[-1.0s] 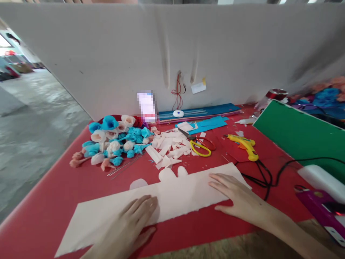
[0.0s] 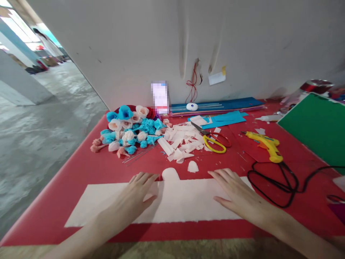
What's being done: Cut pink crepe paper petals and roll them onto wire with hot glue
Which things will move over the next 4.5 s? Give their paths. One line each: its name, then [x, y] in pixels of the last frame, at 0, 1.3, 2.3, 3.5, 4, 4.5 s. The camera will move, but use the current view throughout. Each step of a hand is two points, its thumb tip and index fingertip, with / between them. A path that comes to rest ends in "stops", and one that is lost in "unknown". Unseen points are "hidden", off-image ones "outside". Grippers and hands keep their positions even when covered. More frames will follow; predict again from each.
pink crepe paper strip: [164, 201] [165, 194] [164, 193] [164, 193] [163, 193] [146, 195]
stack of pink crepe paper strips: [164, 202] [165, 195] [164, 194] [164, 194] [159, 195] [138, 198]
large pink paper petal: [152, 173] [152, 173] [152, 173] [138, 164] [183, 207] [161, 207]
left hand: [153, 190]/[160, 179] [150, 186]/[172, 174] [140, 167]/[143, 165] [142, 153]/[145, 154] [192, 199]/[199, 206] [174, 195]/[178, 199]
right hand: [216, 193]/[209, 176] [205, 176]/[191, 170] [238, 185]/[236, 173] unknown

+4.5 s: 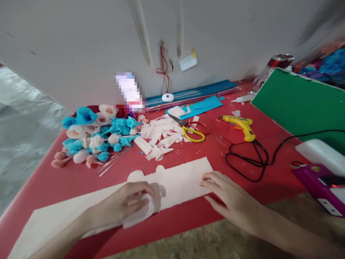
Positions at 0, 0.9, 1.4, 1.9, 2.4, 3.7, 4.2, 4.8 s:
pink crepe paper strip: [119, 204] [140, 196] [140, 196] [140, 196] [140, 199] [115, 203] [114, 206] [120, 201]
stack of pink crepe paper strips: [119, 206] [132, 199] stops
large pink paper petal: [139, 212] [187, 163] [194, 154] [195, 154] [194, 154] [155, 207] [153, 212] [101, 200]
left hand: [150, 197]/[156, 199] [186, 158]/[189, 160] [184, 156]/[193, 155] [184, 156]/[193, 153] [184, 155]/[191, 154] [151, 210]/[154, 217] [149, 212]/[153, 217] [111, 195]/[119, 195]
right hand: [212, 192]/[201, 188] [212, 157]/[207, 157] [208, 163]/[205, 162] [208, 165]/[209, 163] [207, 164]/[211, 167] [205, 192]/[192, 177] [193, 204]/[180, 191] [194, 202]/[178, 187]

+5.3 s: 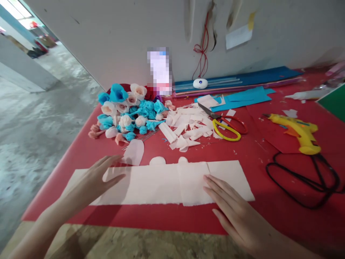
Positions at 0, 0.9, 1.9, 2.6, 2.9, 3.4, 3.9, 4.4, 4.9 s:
pink crepe paper strip: [140, 185] [142, 186] [136, 181] [137, 180] [136, 181] [133, 181] [134, 180] [133, 180] [134, 177]
large pink paper petal: [134, 153] [127, 164] [132, 160] stops
left hand: [124, 172]/[123, 159] [134, 167]/[138, 157] [177, 195]/[189, 178] [175, 195]/[189, 184] [175, 193]/[188, 185] [186, 190]/[194, 183] [191, 184]/[200, 182] stops
right hand: [218, 207]/[202, 187] [219, 206]/[203, 187] [220, 207]/[204, 187] [219, 207]/[203, 186] [220, 208]/[204, 186] [224, 203]/[208, 183] [225, 201]/[209, 180] [221, 181]/[210, 163] [237, 216]/[215, 192]

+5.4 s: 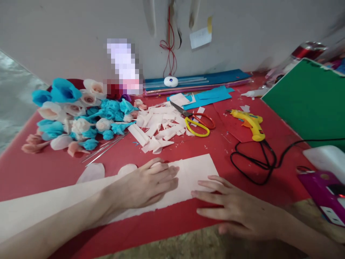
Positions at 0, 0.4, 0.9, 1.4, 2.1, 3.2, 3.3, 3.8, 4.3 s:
pink crepe paper strip: [94, 191] [101, 190] [103, 191] [103, 189] [104, 189] [132, 200] [134, 198] [151, 180] [175, 168]
left hand: [167, 190]/[177, 183] [179, 189]/[190, 178] [176, 192]/[198, 199] [175, 197]/[190, 193] [177, 188]/[189, 164] [196, 182]/[195, 181] [201, 177]/[198, 175] [193, 147]/[187, 151] [198, 115]/[190, 124]
right hand: [218, 229]/[197, 213] [208, 194]/[193, 186] [206, 192]/[192, 186] [202, 198]/[190, 195] [206, 205]/[196, 200] [204, 197]/[199, 181] [202, 187]/[200, 177] [223, 139]/[219, 139] [215, 121]/[212, 123]

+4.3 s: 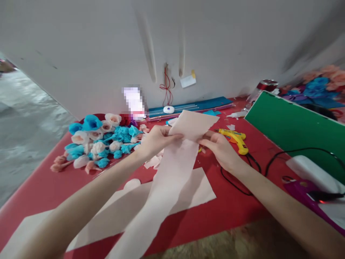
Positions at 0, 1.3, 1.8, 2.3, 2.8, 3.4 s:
pink crepe paper strip: [170, 176] [169, 180] [169, 162] [175, 164] [178, 163] [179, 164]
left hand: [184, 136]/[180, 142] [176, 150]/[178, 146] [181, 147]/[179, 143] [185, 155]/[173, 161] [182, 152]/[177, 157] [180, 154]/[177, 157]
right hand: [197, 140]/[196, 141] [201, 151]/[193, 159] [208, 134]/[198, 133] [203, 142]/[199, 139] [209, 138]/[211, 135] [212, 142]/[205, 127]

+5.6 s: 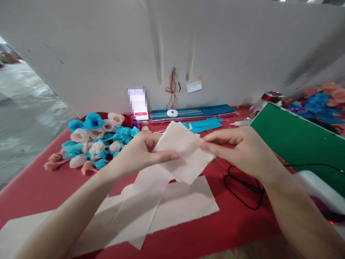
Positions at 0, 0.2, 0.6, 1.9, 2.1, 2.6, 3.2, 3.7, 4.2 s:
pink crepe paper strip: [172, 165] [178, 164] [181, 151] [187, 188] [185, 187] [190, 152] [199, 164] [202, 171] [201, 162]
right hand: [199, 148]/[197, 150] [205, 131]/[206, 132] [196, 153]/[190, 153] [220, 156]/[210, 167] [212, 158]/[199, 167] [224, 137]/[214, 136] [212, 155]/[203, 147] [219, 159]/[216, 152] [222, 148]/[221, 142]

